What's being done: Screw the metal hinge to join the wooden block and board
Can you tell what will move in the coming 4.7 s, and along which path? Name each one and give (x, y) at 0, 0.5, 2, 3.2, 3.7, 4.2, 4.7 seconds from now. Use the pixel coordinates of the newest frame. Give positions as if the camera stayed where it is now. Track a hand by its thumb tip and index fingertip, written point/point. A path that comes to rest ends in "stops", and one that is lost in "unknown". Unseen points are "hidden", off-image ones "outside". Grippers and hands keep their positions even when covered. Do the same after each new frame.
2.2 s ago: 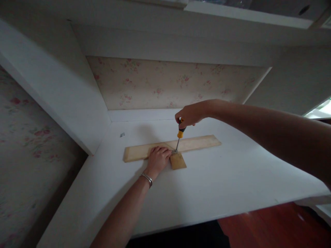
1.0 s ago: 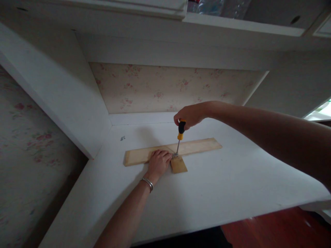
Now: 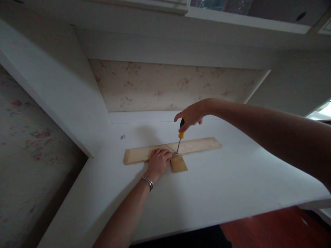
right hand: (180, 133)/(177, 124) (178, 129)/(183, 127) (182, 134)/(177, 126) (177, 130)/(181, 128) (182, 132)/(172, 123) (177, 132)/(174, 123) (176, 128)/(183, 128)

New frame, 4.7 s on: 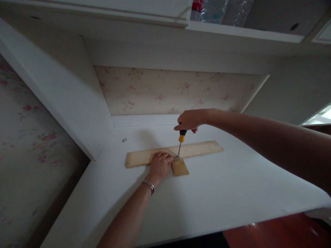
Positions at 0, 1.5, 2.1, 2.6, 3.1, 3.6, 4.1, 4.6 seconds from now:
right hand: (177, 132)/(184, 132) (177, 133)/(181, 131) (177, 132)/(181, 130) (178, 136)/(177, 128) (187, 136)/(175, 128) (185, 132)/(176, 128) (181, 131)/(180, 128) (184, 133)/(177, 127)

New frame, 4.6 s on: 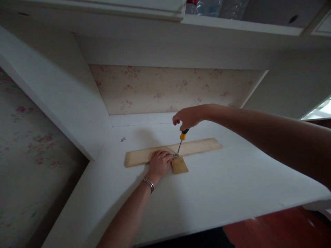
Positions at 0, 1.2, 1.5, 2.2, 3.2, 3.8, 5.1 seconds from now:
yellow and black screwdriver: (183, 136) (204, 134) (222, 146) (215, 162) (206, 164) stops
left hand: (172, 158)/(174, 157) (180, 154)/(180, 156) (181, 153)/(179, 156) (185, 146)/(180, 150) (122, 141)/(120, 143) (153, 151)/(151, 155) (176, 160)/(177, 165)
right hand: (182, 131)/(175, 126) (214, 133)/(207, 129) (234, 148)/(230, 142) (227, 167)/(223, 162) (218, 168)/(217, 164) (218, 167)/(217, 163) (221, 163)/(219, 161)

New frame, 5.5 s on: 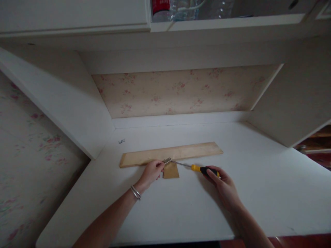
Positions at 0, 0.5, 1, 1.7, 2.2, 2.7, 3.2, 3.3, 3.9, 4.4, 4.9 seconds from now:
long wooden board: (171, 153) (171, 153) (171, 153) (171, 153) (171, 153) (171, 153) (170, 153) (169, 154) (147, 129) (146, 129) (143, 128)
small metal hinge: (167, 161) (169, 167) (169, 166) (165, 167) (123, 143) (118, 151) stops
left hand: (164, 164)/(166, 167) (171, 170)/(169, 170) (169, 170)/(168, 170) (163, 167)/(161, 173) (120, 145)/(120, 147) (110, 155)/(115, 154) (146, 166)/(149, 151) (149, 167)/(153, 152) (134, 137)/(138, 126) (131, 135)/(134, 128) (158, 158)/(160, 149)

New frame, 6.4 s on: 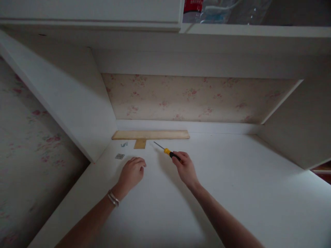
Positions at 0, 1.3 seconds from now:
yellow and black screwdriver: (168, 152) (146, 154)
left hand: (141, 167)/(146, 168) (153, 186)/(155, 189)
right hand: (174, 158)/(172, 154) (160, 185)/(157, 175)

